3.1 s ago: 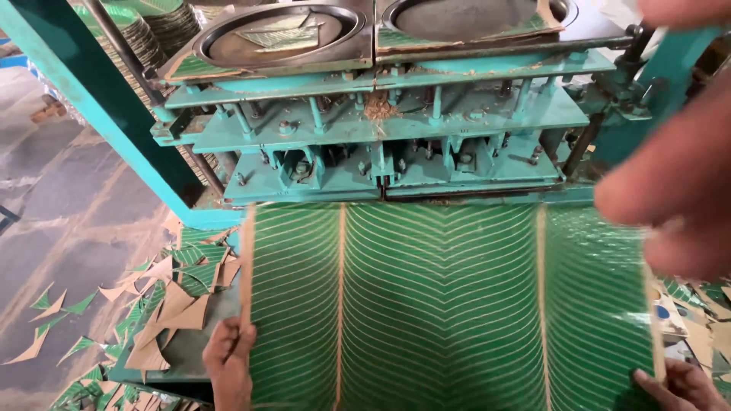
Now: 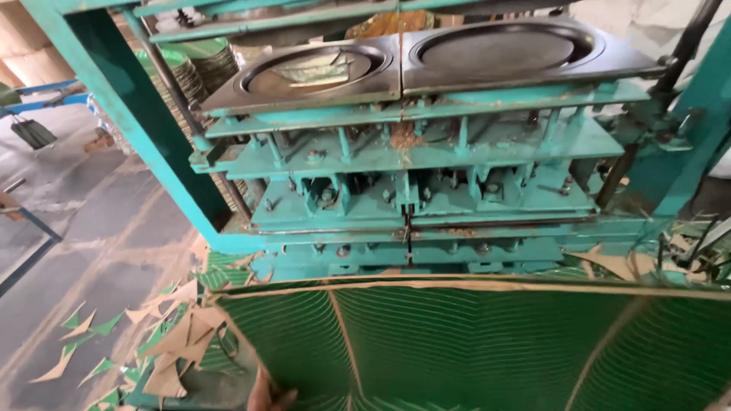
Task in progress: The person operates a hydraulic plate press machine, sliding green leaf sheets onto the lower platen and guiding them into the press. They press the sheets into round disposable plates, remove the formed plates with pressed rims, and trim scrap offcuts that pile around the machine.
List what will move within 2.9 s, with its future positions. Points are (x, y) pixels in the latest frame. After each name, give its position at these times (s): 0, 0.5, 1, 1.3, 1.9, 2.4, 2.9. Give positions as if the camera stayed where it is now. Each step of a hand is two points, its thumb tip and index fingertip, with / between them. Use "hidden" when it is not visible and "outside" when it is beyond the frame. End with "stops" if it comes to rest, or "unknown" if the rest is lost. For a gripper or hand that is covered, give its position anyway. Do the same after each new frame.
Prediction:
green leaf-print sheet: (468, 348) (459, 236) (411, 83) (406, 59) (398, 67) (399, 68) (404, 50)
left hand: (284, 377)/(274, 346) (214, 352)/(208, 321) (144, 129)/(156, 130) (180, 96)/(172, 97) (196, 98)/(185, 88) (193, 99)/(192, 107) (285, 261)/(237, 235)

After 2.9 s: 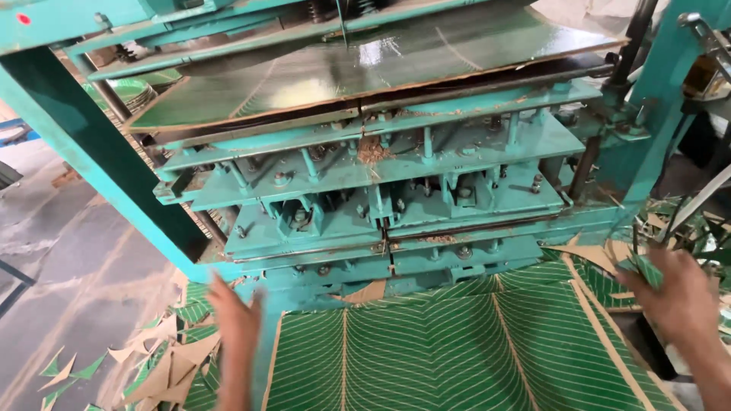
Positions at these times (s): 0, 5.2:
green leaf-print sheet: (432, 354) (458, 360)
left hand: (263, 292)/(209, 271) (239, 390)/(229, 396)
right hand: (617, 274)/(648, 256) (675, 401)/(675, 402)

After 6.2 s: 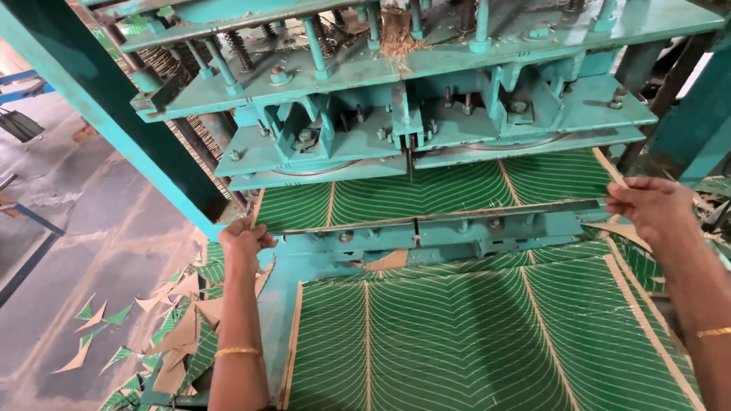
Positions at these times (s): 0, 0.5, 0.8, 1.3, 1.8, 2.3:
left hand: (262, 226)/(262, 216) (261, 218)/(255, 208) (258, 219)/(253, 211) (341, 327)/(320, 308) (352, 346)/(327, 323) (352, 354)/(322, 329)
right hand: (615, 184)/(618, 181) (603, 180)/(604, 180) (605, 179)/(604, 180) (666, 287)/(693, 273) outside (722, 341)/outside

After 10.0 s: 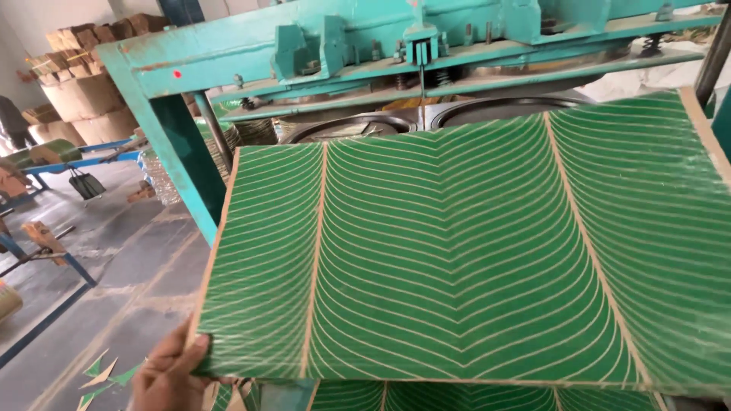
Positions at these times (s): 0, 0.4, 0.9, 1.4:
green leaf-print sheet: (451, 253) (435, 146) (426, 133) (424, 132)
left hand: (204, 339)/(210, 312) (214, 176)/(232, 178) (248, 162)/(242, 161) (255, 175)/(248, 165)

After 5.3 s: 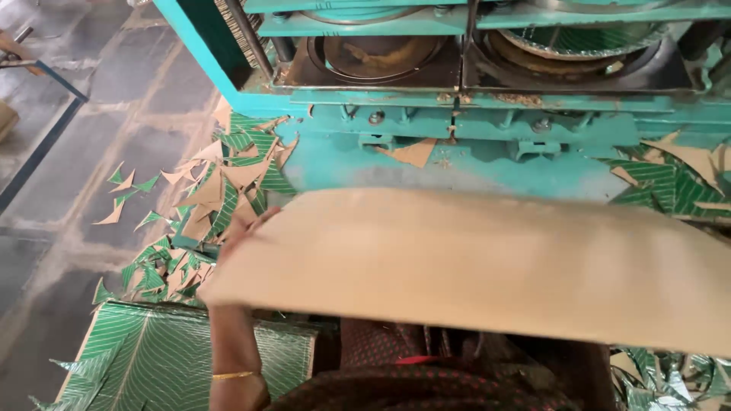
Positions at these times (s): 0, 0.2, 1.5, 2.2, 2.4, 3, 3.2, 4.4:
green leaf-print sheets with brown backing: (474, 263) (471, 245) (453, 258) (460, 268) (464, 269) (482, 217) (485, 222) (467, 86)
left hand: (278, 242)/(276, 222) (309, 261)/(298, 225) (274, 288)/(268, 264) (300, 270)/(298, 249) (294, 267)/(290, 245) (282, 238)/(263, 222) (322, 257)/(313, 242) (295, 99)/(293, 92)

